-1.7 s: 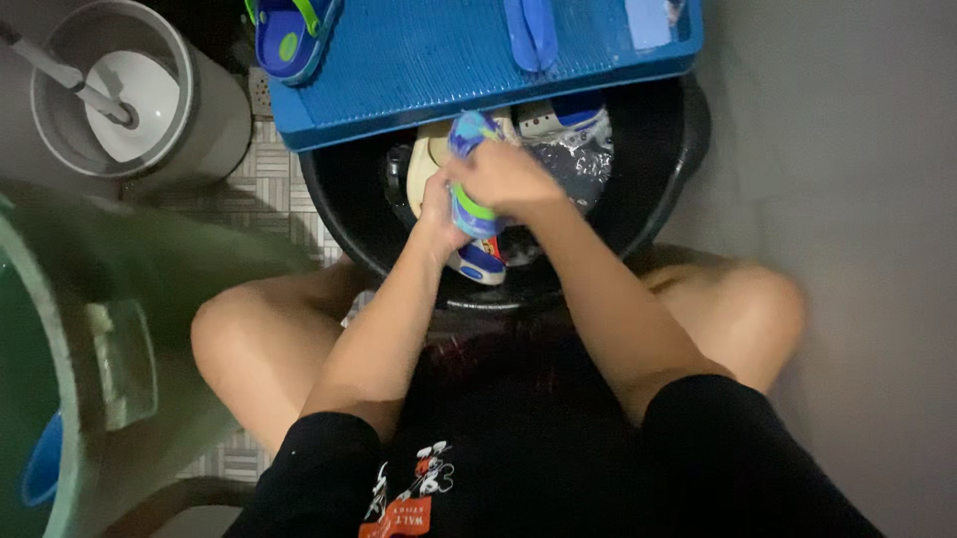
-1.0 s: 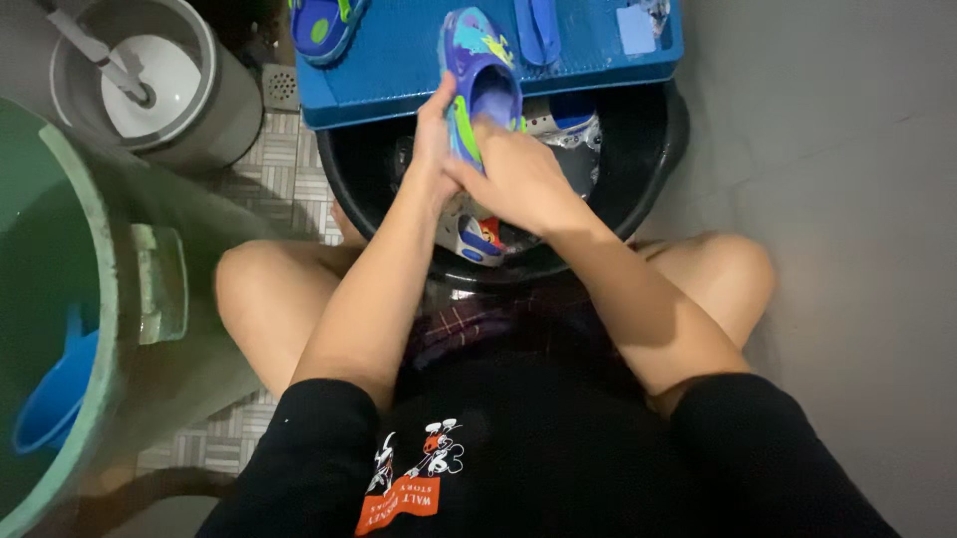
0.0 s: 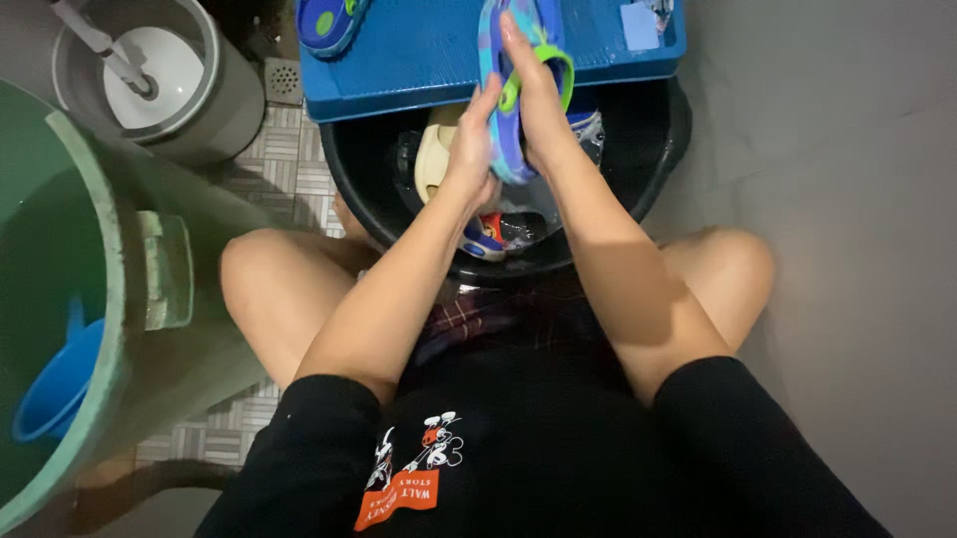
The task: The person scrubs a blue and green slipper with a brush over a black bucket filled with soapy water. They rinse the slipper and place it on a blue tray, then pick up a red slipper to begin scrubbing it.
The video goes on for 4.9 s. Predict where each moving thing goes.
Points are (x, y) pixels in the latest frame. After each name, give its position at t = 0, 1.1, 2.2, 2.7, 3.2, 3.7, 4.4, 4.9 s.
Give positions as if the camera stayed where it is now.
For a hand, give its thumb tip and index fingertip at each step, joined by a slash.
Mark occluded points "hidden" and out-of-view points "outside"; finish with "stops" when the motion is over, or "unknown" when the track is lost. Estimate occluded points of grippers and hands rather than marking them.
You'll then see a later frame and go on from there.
blue clog with green strap: (520, 87) (483, 92) (481, 121) (473, 101) (475, 87) (510, 65) (491, 75) (499, 94)
left hand: (488, 80)/(503, 70) (431, 35)/(467, 18) (419, 54)/(482, 54) (411, 44)/(453, 23) (416, 19)/(465, 14) (453, 36)/(512, 34) (451, 48)/(502, 59) (476, 61)/(511, 74)
right hand: (499, 40)/(481, 36) (442, 134)/(465, 111) (563, 71)/(539, 66) (535, 39)/(462, 29) (510, 30)/(473, 17) (514, 34)/(485, 18) (439, 131)/(479, 90) (445, 118)/(485, 92)

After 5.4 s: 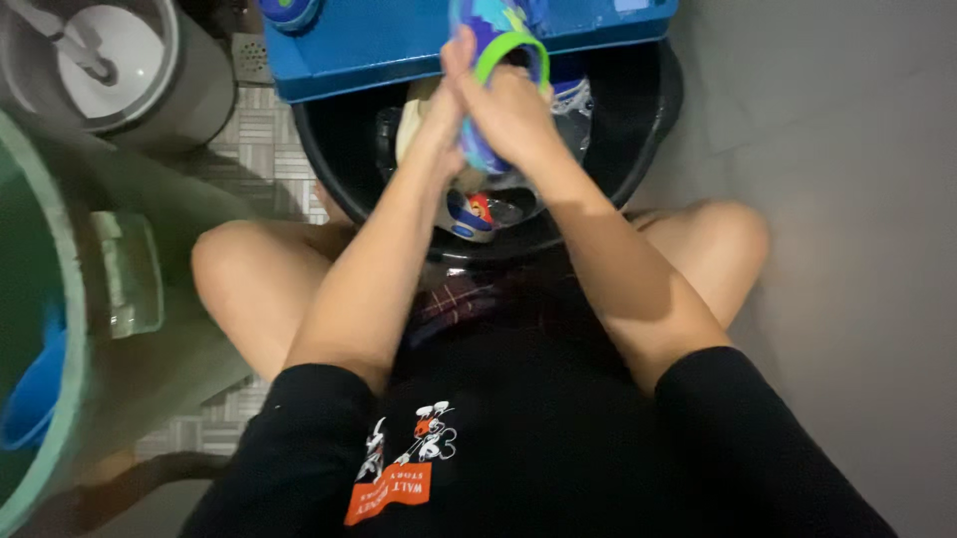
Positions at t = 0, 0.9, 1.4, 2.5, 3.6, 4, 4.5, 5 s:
blue clog with green strap: (501, 67) (452, 60) (493, 56) (518, 39) (531, 184) (522, 163) (509, 157) (510, 162)
left hand: (460, 39)/(502, 60) outside/(444, 3) (440, 49)/(476, 36) (516, 108)/(509, 34) (491, 209)/(492, 190) (489, 212)/(515, 193) (467, 204)/(469, 185) (485, 180)/(475, 159)
right hand: (451, 64)/(468, 74) (449, 184)/(458, 118) (420, 98)/(453, 46) (519, 84)/(480, 71) (521, 209)/(538, 193) (510, 188)/(528, 163) (514, 176)/(521, 165) (527, 140)/(524, 141)

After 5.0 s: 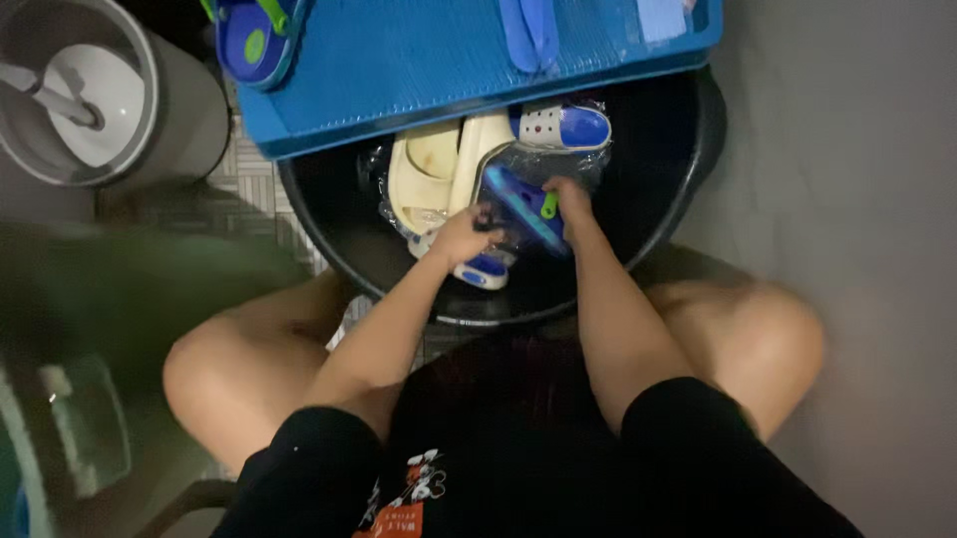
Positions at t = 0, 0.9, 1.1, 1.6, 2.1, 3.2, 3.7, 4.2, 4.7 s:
blue clog with green strap: (526, 209) (510, 113) (475, 112) (392, 106) (350, 12) (321, 9) stops
red and black slide slipper: (513, 272) (513, 272) (513, 272) (513, 272) (513, 272) (513, 272) (511, 253) (485, 193) (439, 167)
left hand: (498, 234)/(488, 207) (505, 148)/(459, 95) (494, 166)/(419, 86) (441, 169)/(405, 95) (283, 59)/(230, 17) (429, 161)/(424, 129) (467, 257)/(483, 200) (470, 175)/(478, 188) (405, 121)/(472, 122)
right hand: (545, 182)/(542, 181) (559, 79)/(511, 74) (521, 101)/(474, 95) (441, 106)/(434, 88) (369, 29)/outside (499, 200)/(497, 201) (513, 269)/(527, 239) (494, 193)/(512, 181) (512, 49)/outside

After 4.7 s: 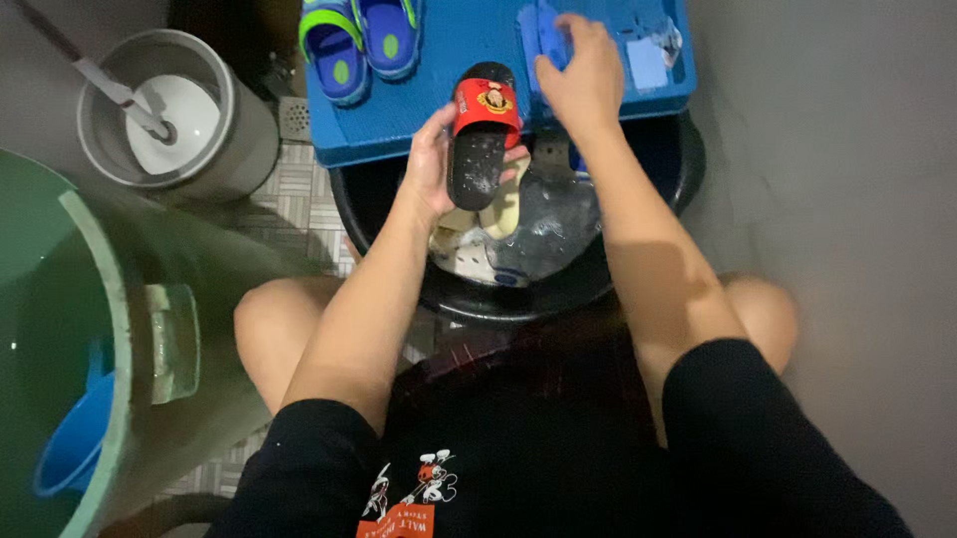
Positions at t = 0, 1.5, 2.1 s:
red and black slide slipper: (481, 134) (504, 125) (508, 123)
blue scrub brush: (544, 48) (642, 42) (640, 74)
left hand: (452, 106)/(502, 116) (473, 93)/(518, 107) (475, 88)/(524, 108)
right hand: (535, 62)/(558, 23) (648, 74)/(660, 26) (629, 90)/(655, 33)

